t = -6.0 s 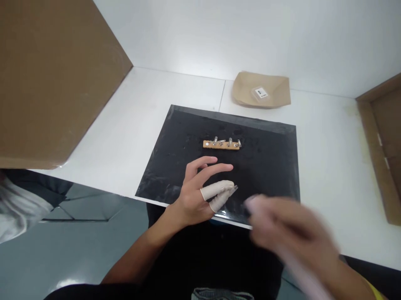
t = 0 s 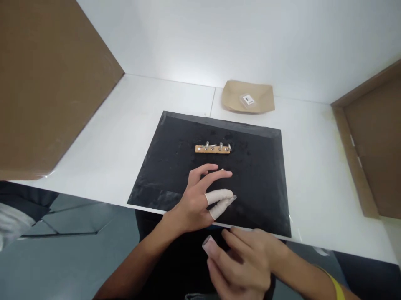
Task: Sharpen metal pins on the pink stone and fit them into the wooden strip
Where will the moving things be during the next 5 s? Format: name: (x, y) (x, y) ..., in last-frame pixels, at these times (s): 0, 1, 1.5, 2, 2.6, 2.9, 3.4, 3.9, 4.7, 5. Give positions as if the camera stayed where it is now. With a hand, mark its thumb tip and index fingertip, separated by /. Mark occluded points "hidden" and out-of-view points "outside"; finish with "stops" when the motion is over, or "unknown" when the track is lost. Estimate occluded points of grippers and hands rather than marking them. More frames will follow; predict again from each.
pink sharpening stone: hidden (320, 231) hidden hidden (231, 214) (231, 218) (247, 213) (256, 183) (251, 191) (251, 192)
small metal pin: (234, 198) (235, 193) (228, 187) (199, 148) stops
left hand: (226, 195)/(231, 195) (231, 197)/(234, 198) (224, 192)/(227, 192) (199, 152)/(201, 151) (200, 149)/(201, 149) (199, 150)/(200, 146) (197, 165)/(195, 131) (219, 214)/(233, 175) (205, 154)/(205, 142) (207, 151)/(206, 145)

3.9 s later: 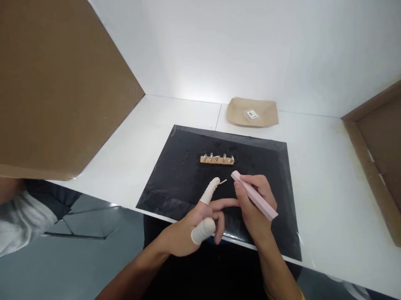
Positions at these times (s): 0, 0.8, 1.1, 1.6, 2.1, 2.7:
pink sharpening stone: (254, 195) (252, 204) stops
small metal pin: (211, 156) (211, 156) (212, 157) (212, 157) (208, 158) (213, 176)
left hand: (213, 219)/(231, 185) (209, 165)/(209, 154) (211, 162)/(210, 156) (211, 159)/(210, 159) (204, 159)/(206, 160) (211, 177)/(212, 177)
right hand: (239, 181)/(240, 179) (239, 195)/(239, 191) stops

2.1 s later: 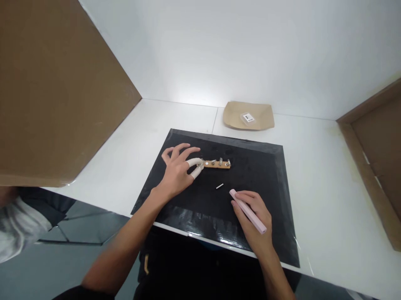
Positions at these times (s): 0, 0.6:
small metal pin: (204, 163) (210, 181)
left hand: (200, 164)/(202, 165) (208, 182)/(209, 182)

